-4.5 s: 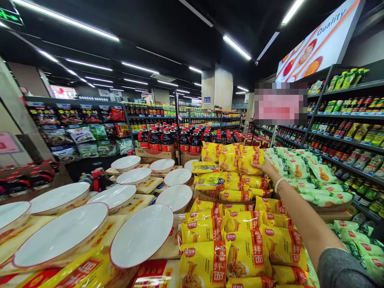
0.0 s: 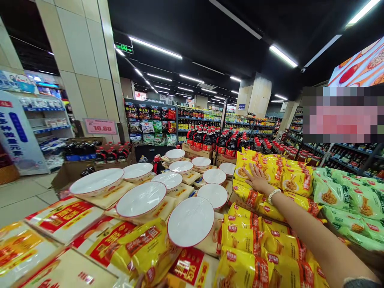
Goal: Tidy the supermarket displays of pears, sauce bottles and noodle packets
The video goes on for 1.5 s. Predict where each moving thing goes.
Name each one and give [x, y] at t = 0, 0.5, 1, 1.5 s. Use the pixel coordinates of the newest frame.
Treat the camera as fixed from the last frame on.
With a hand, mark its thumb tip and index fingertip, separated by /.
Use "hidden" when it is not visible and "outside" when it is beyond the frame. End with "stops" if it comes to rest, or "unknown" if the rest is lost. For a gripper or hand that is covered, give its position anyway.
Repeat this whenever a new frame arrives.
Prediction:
yellow noodle packet: [144, 250] [143, 252] [141, 254] outside

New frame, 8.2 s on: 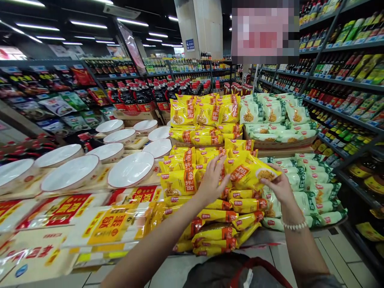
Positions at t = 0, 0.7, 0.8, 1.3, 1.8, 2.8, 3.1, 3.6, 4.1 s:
yellow noodle packet: [251, 171] [252, 172] [262, 174] [249, 174] [245, 174] [242, 174] [242, 174] [242, 174] hidden
left hand: [227, 176]/[228, 157] [258, 154]/[261, 156] [270, 161]/[271, 166] [244, 179]/[239, 169] [241, 180]/[233, 171] [173, 179]/[173, 174] [178, 233]/[177, 225] outside outside
right hand: [260, 180]/[264, 166] [256, 185]/[259, 173] [251, 183]/[254, 176] [268, 181]/[272, 171] [258, 179]/[261, 180] [212, 224]/[205, 215] [211, 215]/[208, 214] [105, 287]/outside [101, 244]/[96, 226]

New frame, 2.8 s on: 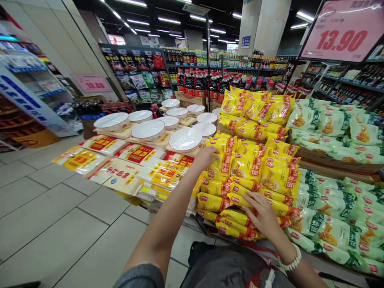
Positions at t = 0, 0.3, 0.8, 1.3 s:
left hand: [217, 158]/[218, 154] [213, 202]/[213, 196] [120, 212]/[128, 206] [27, 227]/[41, 219]
right hand: [245, 207]/[241, 197] [244, 200]/[240, 198] [172, 212]/[164, 207] [161, 185]/[162, 171]

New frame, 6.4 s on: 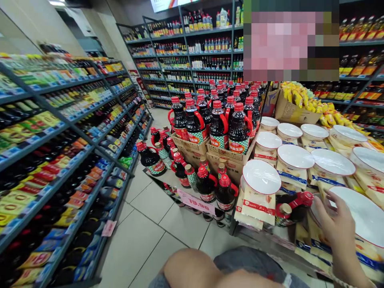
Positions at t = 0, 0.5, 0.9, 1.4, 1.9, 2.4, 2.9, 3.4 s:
red-capped soy sauce jug with small bottle attached: [293, 210] [296, 210] [300, 210] [304, 226] [287, 252] outside [115, 237] [139, 180]
right hand: [314, 198]/[321, 190] [304, 196]/[301, 195] [300, 197]/[302, 198] [295, 206]/[301, 213] [276, 240]/[285, 234] [132, 284]/[152, 265] [100, 250]/[113, 232] [135, 176]/[142, 174]

